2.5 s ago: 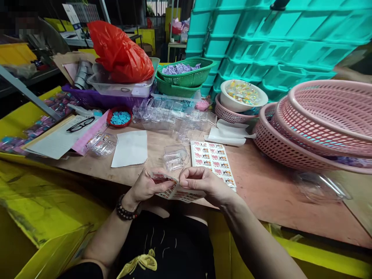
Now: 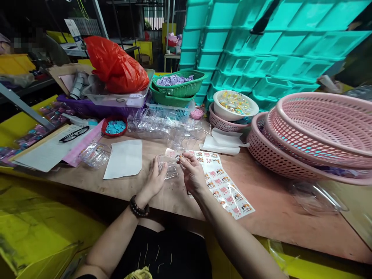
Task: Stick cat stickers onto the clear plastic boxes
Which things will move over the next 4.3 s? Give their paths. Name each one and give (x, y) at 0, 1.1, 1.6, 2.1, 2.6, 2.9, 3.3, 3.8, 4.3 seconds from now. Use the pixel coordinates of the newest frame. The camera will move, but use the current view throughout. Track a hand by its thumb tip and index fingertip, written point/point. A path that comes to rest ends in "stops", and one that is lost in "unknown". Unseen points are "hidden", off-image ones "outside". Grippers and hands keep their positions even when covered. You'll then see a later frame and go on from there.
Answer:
cat sticker sheet: (227, 190) (227, 190) (227, 190) (227, 190) (227, 190) (227, 190) (217, 193) (208, 190) (190, 202)
clear plastic box: (168, 167) (167, 166) (167, 166) (167, 164) (163, 161) (168, 165) (164, 167) (162, 162) (162, 162)
cat sticker: (173, 155) (166, 164) (166, 165) (168, 164) (165, 161) (168, 164) (165, 163) (160, 157) (160, 157)
left hand: (166, 162)/(160, 155) (154, 157)/(159, 151) (152, 157)/(159, 151) (160, 158)/(159, 150) (156, 157)/(156, 150) (159, 158)/(160, 152) (163, 162)/(158, 156) (167, 163)/(155, 146) (190, 186)/(176, 156)
right hand: (181, 157)/(185, 154) (170, 160)/(174, 162) (170, 160)/(175, 161) (170, 160)/(174, 161) (172, 161)/(188, 148) (176, 153)/(175, 155) (217, 186)/(225, 178) (217, 191)/(220, 164) (212, 196)/(211, 191)

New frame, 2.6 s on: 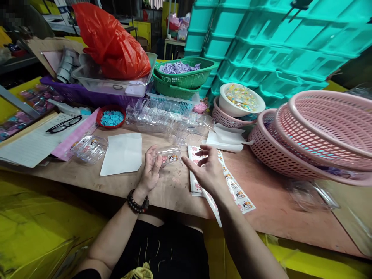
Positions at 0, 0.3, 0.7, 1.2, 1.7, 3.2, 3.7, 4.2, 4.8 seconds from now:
cat sticker sheet: (229, 188) (229, 188) (221, 191) (217, 191) (197, 204) (208, 209) (205, 198) stops
clear plastic box: (169, 159) (173, 164) (168, 165) (165, 159) (165, 159) (165, 159) (165, 159) (161, 157) (158, 152)
cat sticker: (169, 158) (172, 162) (168, 159) (164, 154) (164, 154) (164, 154) (164, 154) (158, 153) (156, 150)
cat sticker: hidden hidden hidden hidden hidden (235, 196) (221, 173) (174, 130) (184, 146)
left hand: (161, 155)/(159, 146) (163, 155)/(163, 149) (166, 159)/(160, 152) (173, 162)/(159, 142) (200, 189)/(182, 154) (209, 182)/(205, 181) (184, 184)/(171, 164) (163, 151)/(159, 146) (164, 151)/(161, 147)
right hand: (179, 159)/(195, 145) (183, 151)/(180, 152) (221, 184)/(229, 176) (229, 194)/(230, 163) (226, 200)/(223, 193) (256, 200)/(266, 201) (230, 182)/(226, 175) (175, 153)/(177, 135) (180, 155)/(186, 139)

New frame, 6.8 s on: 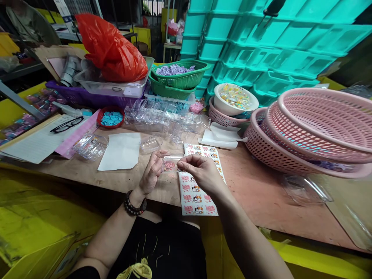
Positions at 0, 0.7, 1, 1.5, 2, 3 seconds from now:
clear plastic box: (171, 163) (170, 160) (165, 163) (134, 144) hidden hidden
stack of clear plastic boxes: (90, 146) (90, 146) (90, 146) (90, 146) (90, 146) (87, 156)
left hand: (161, 158)/(166, 153) (167, 160)/(164, 152) (158, 158)/(159, 153) (137, 148)/(127, 137) (154, 150)/(143, 128) (86, 166)/(64, 152)
right hand: (175, 162)/(179, 166) (179, 164)/(195, 146) (171, 171)/(176, 152) (158, 133)/(158, 130) (154, 135)/(157, 131) (120, 135)/(117, 129)

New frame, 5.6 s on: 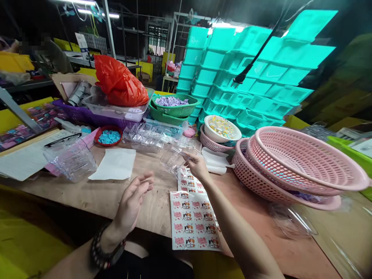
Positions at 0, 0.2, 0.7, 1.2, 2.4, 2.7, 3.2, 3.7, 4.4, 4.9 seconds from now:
cat sticker sheet: (194, 221) (194, 221) (194, 221) (194, 221) (186, 236) (175, 235) (170, 274) (165, 268) (153, 240) (157, 241)
nested clear plastic boxes: (176, 157) (161, 174) (155, 174) (155, 177) stops
cat sticker: hidden hidden hidden hidden hidden hidden hidden (182, 206) (153, 190) (153, 190)
left hand: (146, 182)/(150, 176) (153, 173)/(146, 164) (148, 175)/(146, 163) (148, 167)/(151, 167) (181, 220)/(180, 219) (177, 235)/(166, 206) (170, 221)/(170, 228) (155, 227)/(154, 232) (138, 220)/(142, 217) (142, 220)/(145, 221)
right hand: (182, 156)/(178, 152) (171, 166)/(168, 163) (162, 175)/(161, 166) (154, 189)/(146, 172) (198, 228)/(202, 205) (189, 231)/(193, 236) (184, 225)/(180, 225) (185, 211)/(184, 211) (155, 184)/(162, 188) (154, 185)/(161, 189)

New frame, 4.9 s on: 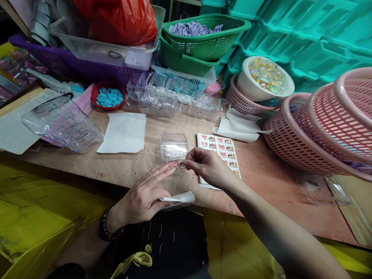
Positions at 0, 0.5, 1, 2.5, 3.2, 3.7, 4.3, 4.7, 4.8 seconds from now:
cat sticker sheet: (176, 201) (179, 202) (182, 210) (177, 240) (164, 175) (165, 168) (165, 169) (162, 173) (162, 172)
cat sticker: hidden hidden hidden (198, 227) (176, 132) stops
left hand: (167, 198)/(170, 197) (170, 193)/(169, 195) (171, 197)/(171, 199) (175, 209)/(168, 205) (154, 157)/(154, 161) (156, 149)/(155, 152) (157, 148)/(155, 153) (159, 151)/(153, 156) (159, 150)/(153, 155)
right hand: (178, 161)/(186, 164) (182, 164)/(190, 162) (190, 184)/(195, 179) (222, 211)/(215, 217) (176, 129)/(183, 133) (171, 127)/(180, 132) (172, 129)/(180, 134) (175, 132)/(179, 135) (174, 132)/(179, 136)

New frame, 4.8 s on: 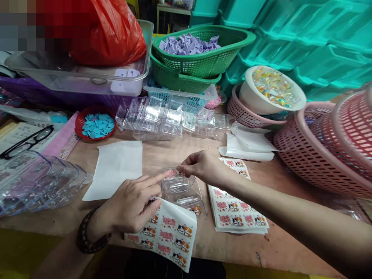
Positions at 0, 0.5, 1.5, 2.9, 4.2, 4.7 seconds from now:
cat sticker sheet: (164, 232) (162, 232) outside (169, 261) outside outside
nested clear plastic boxes: (181, 193) (181, 193) (190, 184) (180, 188) (199, 225) (199, 225)
cat sticker: hidden hidden hidden hidden (191, 259) outside
left hand: (159, 201)/(152, 208) (157, 200)/(150, 210) (134, 256)/(129, 260) (164, 225)/(155, 226) (187, 256)/(183, 238) outside/(185, 265)
right hand: (175, 169)/(182, 174) (183, 163)/(193, 169) (184, 204)/(173, 182) (176, 198)/(191, 180) (212, 276)/(206, 266) outside

